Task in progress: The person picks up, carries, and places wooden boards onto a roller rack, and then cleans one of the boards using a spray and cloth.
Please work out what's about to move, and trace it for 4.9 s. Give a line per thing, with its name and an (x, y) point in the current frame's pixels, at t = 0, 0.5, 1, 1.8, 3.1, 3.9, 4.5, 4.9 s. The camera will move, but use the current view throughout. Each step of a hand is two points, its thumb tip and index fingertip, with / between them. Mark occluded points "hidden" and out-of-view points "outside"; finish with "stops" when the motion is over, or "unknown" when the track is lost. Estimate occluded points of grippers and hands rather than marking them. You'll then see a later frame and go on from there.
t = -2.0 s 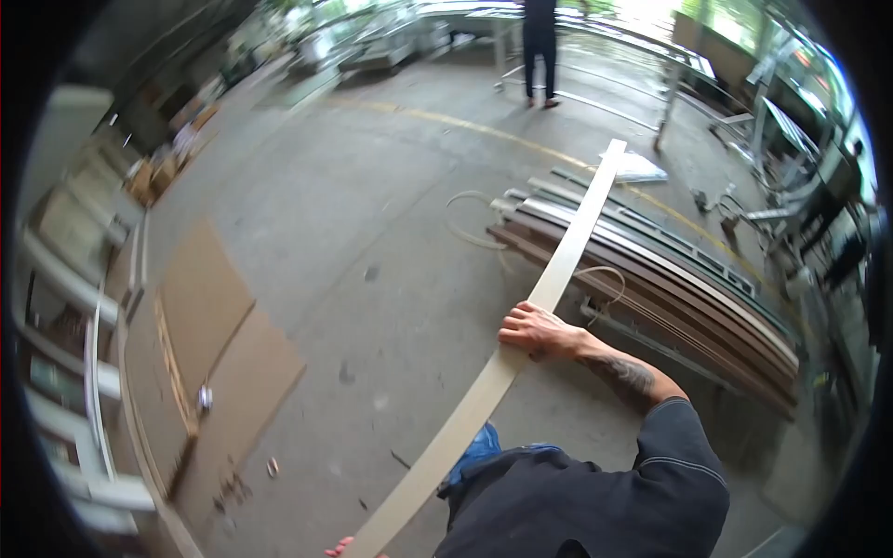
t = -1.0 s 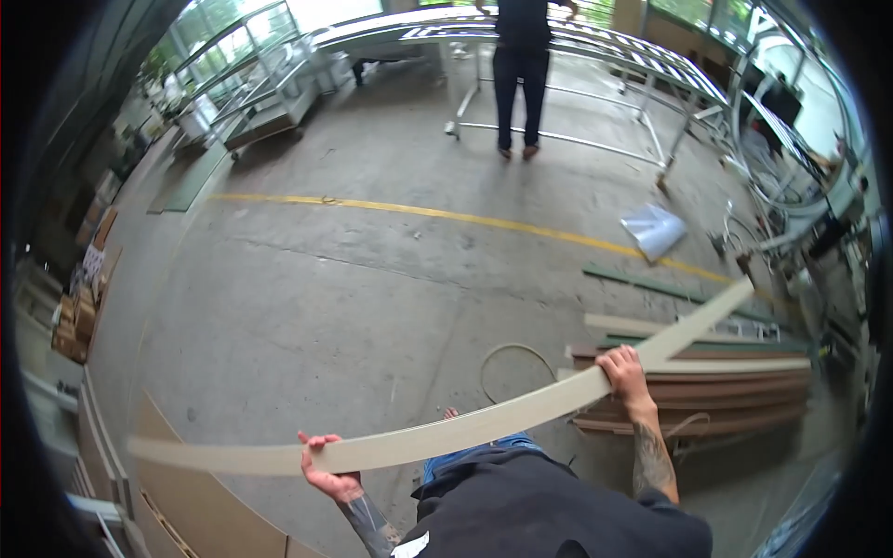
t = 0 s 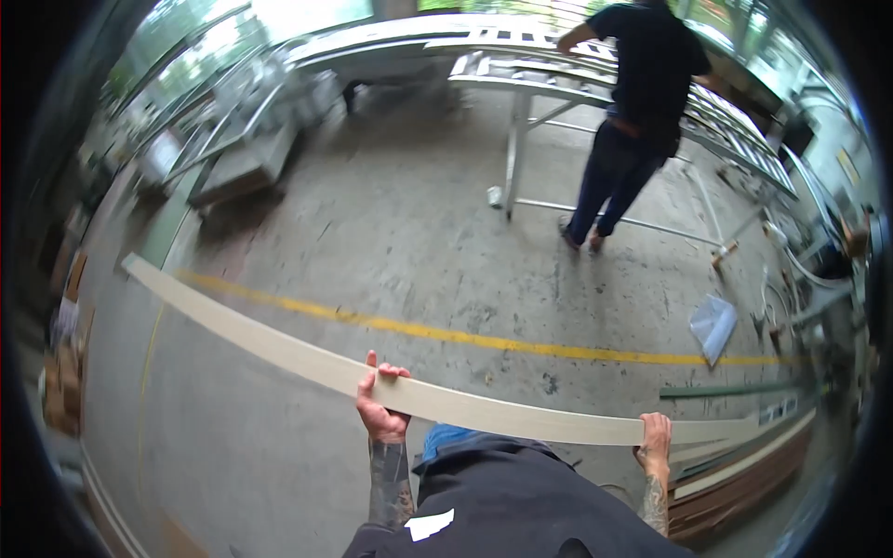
long beige board: (467, 412) (416, 227) (387, 92) (445, 27) (490, 21) (530, 22) (467, 31) (478, 11)
left hand: (363, 378)/(365, 356) (362, 169)/(372, 163) (376, 58)/(388, 59) (437, 7)/(448, 14) (520, 32)/(520, 37) (576, 40)/(578, 47) (478, 32)/(472, 36) (491, 34)/(496, 37)
right hand: (638, 433)/(640, 419) (552, 356)/(555, 342) (437, 225)/(451, 214) (357, 129)/(366, 131) (342, 68)/(344, 74) (417, 30)/(411, 31) (452, 22)/(449, 24) (365, 31)/(361, 32)

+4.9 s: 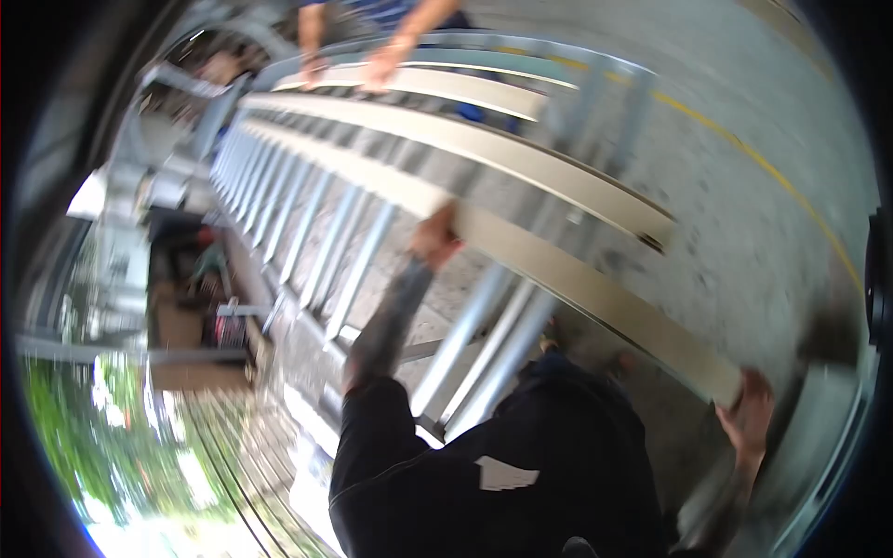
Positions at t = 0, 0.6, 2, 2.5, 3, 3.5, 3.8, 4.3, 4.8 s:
long beige board: (446, 212) (392, 195) (366, 166) (433, 205) (433, 205) (433, 205) (433, 205) hidden hidden
left hand: (444, 229)/(442, 207) (432, 187)/(445, 207) (414, 172)/(409, 191) (507, 264)/(503, 273) (736, 313)/(723, 294) (724, 175)/(694, 164) (721, 107)/(698, 96) (637, 155)/(632, 159) (558, 4)/(559, 6)
right hand: (717, 398)/(738, 368) (687, 370)/(712, 335) (641, 337)/(656, 303) (693, 353)/(704, 320) (737, 268)/(732, 246) (806, 251)/(800, 243) (757, 182)/(754, 188) (702, 63)/(701, 64) (689, 44)/(689, 47)

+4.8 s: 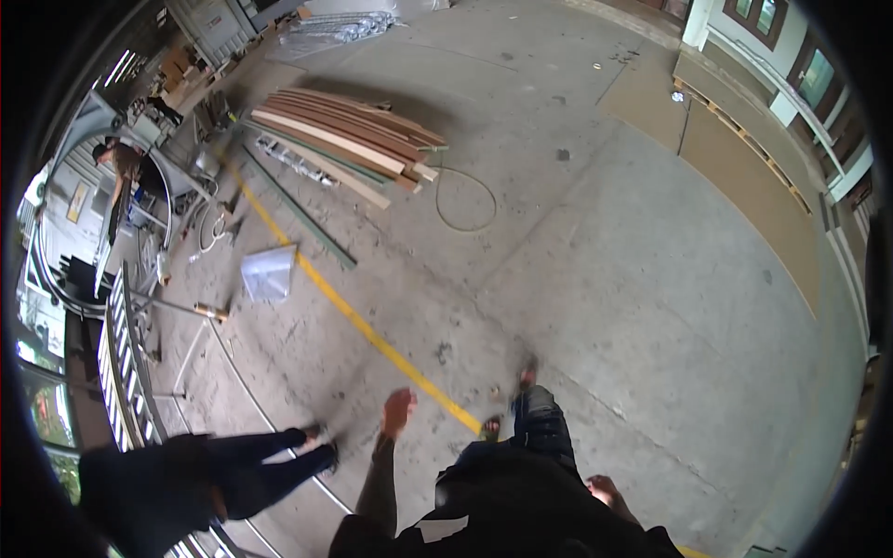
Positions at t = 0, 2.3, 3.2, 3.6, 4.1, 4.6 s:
left hand: (406, 399)/(409, 394) (420, 29)/(423, 31) (409, 2)/(410, 5) (429, 5)/(433, 9) outside outside
right hand: (585, 482)/(583, 479) (503, 28)/(504, 30) (477, 2)/(477, 2) outside outside outside

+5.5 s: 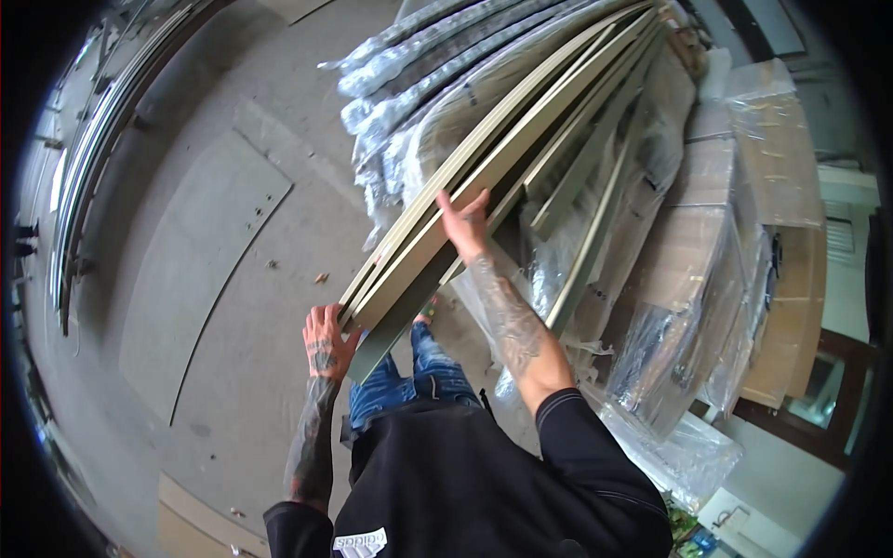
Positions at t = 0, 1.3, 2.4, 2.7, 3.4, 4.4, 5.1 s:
long beige and olive board: (509, 151) (594, 186) stops
short green and tan board: hidden hidden (532, 121) (561, 134) (591, 200) (561, 195) (561, 195)
bundle of long olive and beige boards: (453, 167) (453, 167) (453, 167) (453, 167) (453, 153) (457, 117) (489, 103)
left hand: (357, 334)/(340, 308) (403, 302)/(389, 282) (434, 246)/(449, 235) (418, 273)/(428, 262) (371, 289)/(348, 266) (330, 267)/(328, 252) (327, 292)/(314, 271)
right hand: (440, 196)/(490, 190) (485, 249)/(495, 228) (471, 183)/(459, 185) (511, 211)/(497, 202) (536, 309)/(548, 298) (499, 223)/(520, 210) (485, 131)/(496, 140)

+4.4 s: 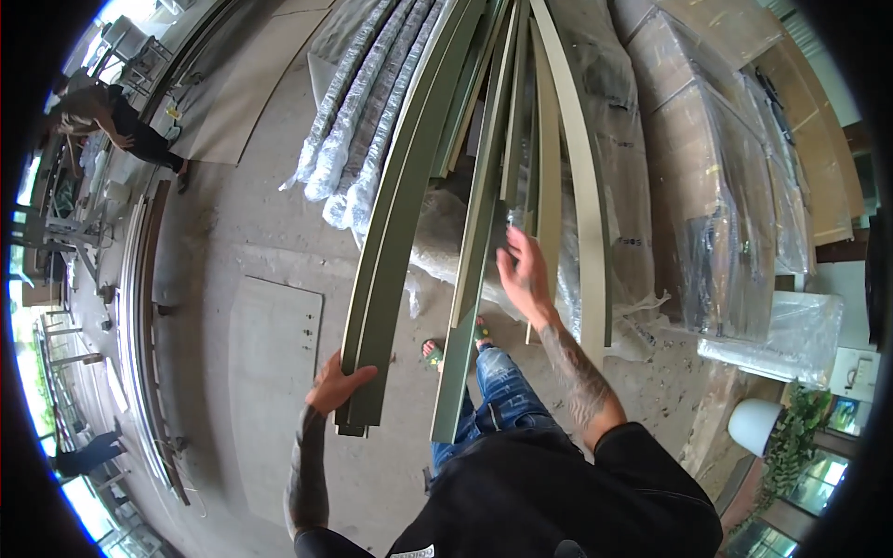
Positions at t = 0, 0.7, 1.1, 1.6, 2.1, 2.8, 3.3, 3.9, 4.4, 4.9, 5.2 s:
bundle of long olive and beige boards: (405, 181) (430, 145) (427, 151) (429, 156) (423, 191) (423, 191) (423, 191) (423, 191) (423, 191) hidden hidden
short beige board with green back: hidden (484, 72) (490, 75) (512, 168) (476, 242) (439, 294) (471, 277) (434, 479) (305, 479) outside outside
short green and olive board: hidden (489, 75) (496, 78) (520, 168) (485, 244) (475, 258) (514, 192) hidden hidden hidden hidden
left hand: (373, 372)/(367, 358) (387, 386)/(371, 371) (405, 378)/(377, 367) (414, 360)/(386, 348) (456, 365)/(453, 355) (423, 415)/(404, 410) (434, 444)/(413, 427) outside outside outside outside
right hand: (496, 251)/(507, 229) (446, 166)/(461, 166) (503, 126)/(493, 139) (539, 281)/(522, 286) (460, 359)/(466, 355) (460, 346)/(446, 349) (437, 322)/(432, 330) (460, 335)/(433, 338) outside/(293, 534) outside outside

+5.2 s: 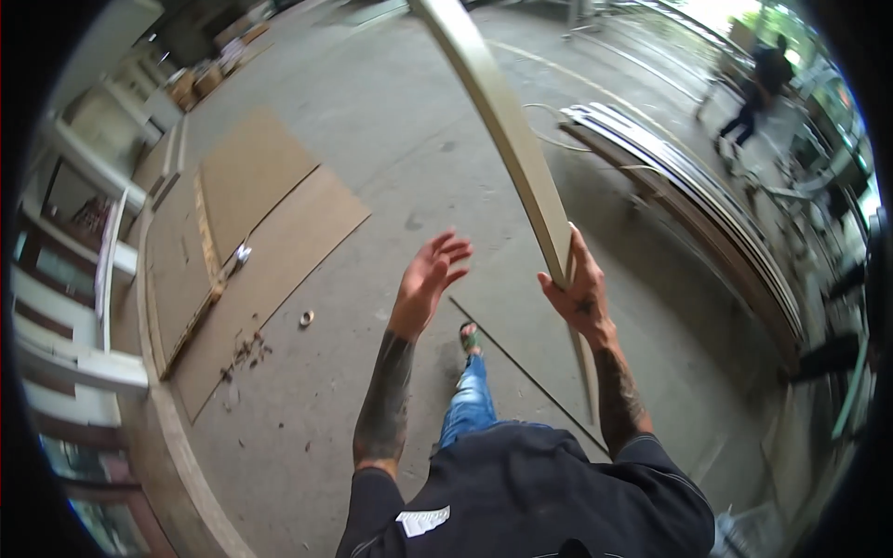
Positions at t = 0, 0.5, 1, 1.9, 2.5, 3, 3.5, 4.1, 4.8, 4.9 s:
short beige board with green back: (544, 216) (446, 147) (444, 110) outside outside outside outside outside stops
left hand: (440, 257)/(449, 228) (364, 119)/(384, 117) (332, 113)/(341, 119) outside outside outside outside outside stops
right hand: (552, 272)/(576, 221) (541, 201)/(538, 161) (523, 113)/(526, 102) (516, 27)/(516, 21) outside outside outside outside stops

